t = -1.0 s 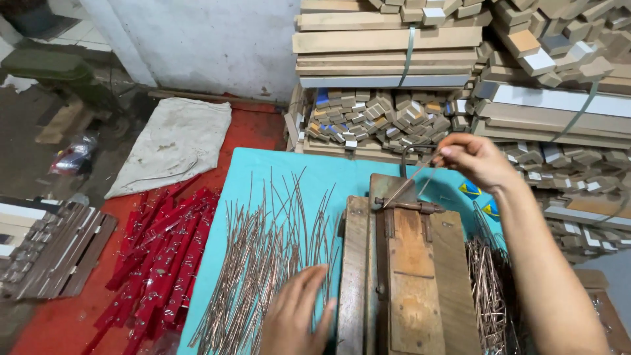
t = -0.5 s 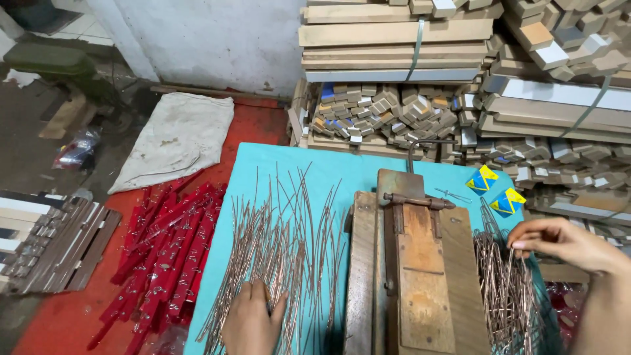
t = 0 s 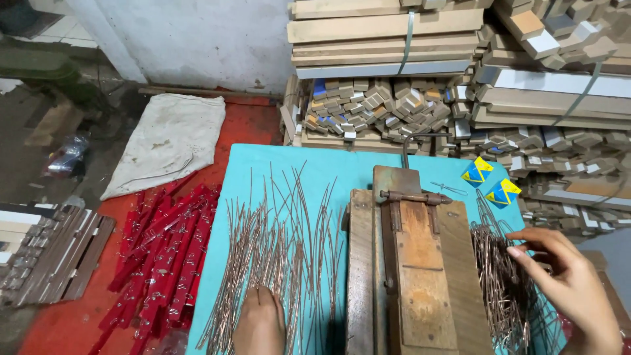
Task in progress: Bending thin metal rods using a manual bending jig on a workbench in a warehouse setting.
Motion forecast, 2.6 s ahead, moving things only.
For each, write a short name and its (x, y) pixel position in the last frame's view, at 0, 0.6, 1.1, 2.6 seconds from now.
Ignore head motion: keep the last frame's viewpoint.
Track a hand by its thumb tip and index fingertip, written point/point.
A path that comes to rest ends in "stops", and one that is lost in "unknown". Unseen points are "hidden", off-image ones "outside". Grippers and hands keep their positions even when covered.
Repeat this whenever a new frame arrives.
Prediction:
straight thin copper rod: hidden (297, 267) (468, 212) (465, 189)
left hand: (275, 294)/(268, 294) (297, 290)/(300, 285) (434, 257)/(435, 249) (440, 248)/(445, 239)
right hand: (516, 254)/(512, 240) (463, 283)/(452, 266) (453, 255)/(447, 249) (452, 235)/(452, 232)

